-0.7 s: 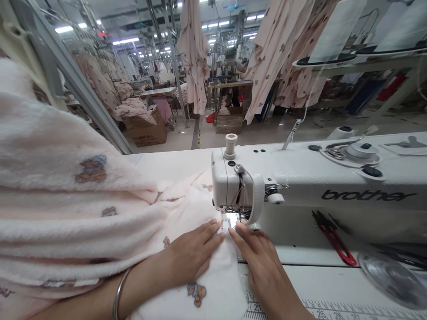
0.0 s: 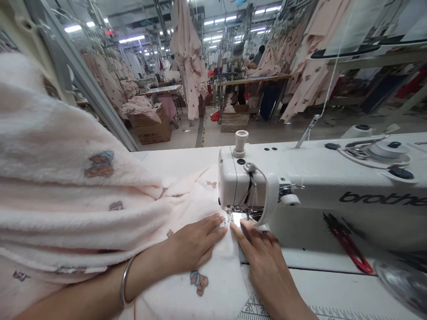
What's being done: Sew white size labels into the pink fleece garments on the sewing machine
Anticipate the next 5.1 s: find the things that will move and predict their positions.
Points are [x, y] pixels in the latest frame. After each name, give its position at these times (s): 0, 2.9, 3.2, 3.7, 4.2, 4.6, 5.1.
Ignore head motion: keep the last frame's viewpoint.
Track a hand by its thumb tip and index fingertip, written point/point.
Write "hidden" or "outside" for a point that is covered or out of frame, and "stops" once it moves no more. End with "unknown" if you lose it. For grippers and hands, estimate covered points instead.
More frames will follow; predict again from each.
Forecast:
left hand: [211, 246]/[227, 230] [217, 251]/[222, 230] [215, 250]/[221, 229] [215, 250]/[222, 230] [215, 250]/[219, 225] [216, 262]/[223, 232] [211, 253]/[217, 223]

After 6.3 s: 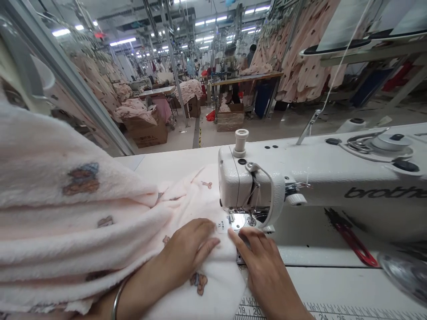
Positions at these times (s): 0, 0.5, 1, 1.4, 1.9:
pink fleece garment with bear print: [117, 220] [97, 226] [104, 220] stops
left hand: [215, 241]/[216, 227] [228, 222]/[219, 223] [226, 228]/[221, 223] [225, 228]/[219, 224] [218, 228]/[218, 220]

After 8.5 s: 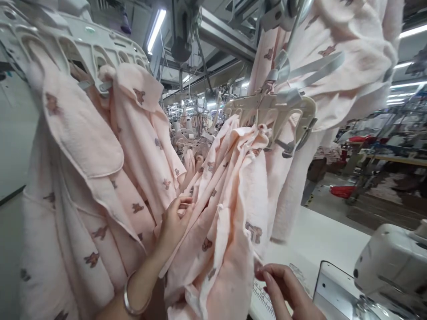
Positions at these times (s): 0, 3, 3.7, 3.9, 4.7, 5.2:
pink fleece garment with bear print: [220, 222] [237, 193] [236, 198] [233, 199] [224, 199] [224, 199]
white size label: hidden hidden hidden hidden [382, 222] outside
left hand: [196, 206]/[194, 202] [321, 267]/[309, 257] [341, 289]/[343, 273] [319, 184]/[309, 175] [361, 217]/[354, 220] outside

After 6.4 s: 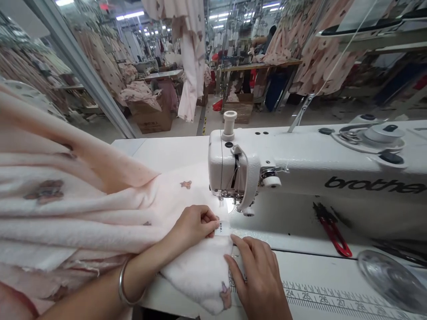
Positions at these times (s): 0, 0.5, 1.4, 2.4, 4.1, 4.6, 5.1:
pink fleece garment with bear print: [107, 204] [110, 205] [111, 202] [109, 201] [114, 201] [112, 193] [114, 191]
white size label: [221, 227] [221, 227] [220, 226] [221, 230] [219, 217] [217, 208] [217, 206]
left hand: [221, 223]/[215, 225] [221, 223]/[215, 225] [219, 225]/[215, 225] [210, 271]/[223, 238] [209, 259]/[221, 228] [205, 246]/[218, 217] [206, 242]/[218, 214]

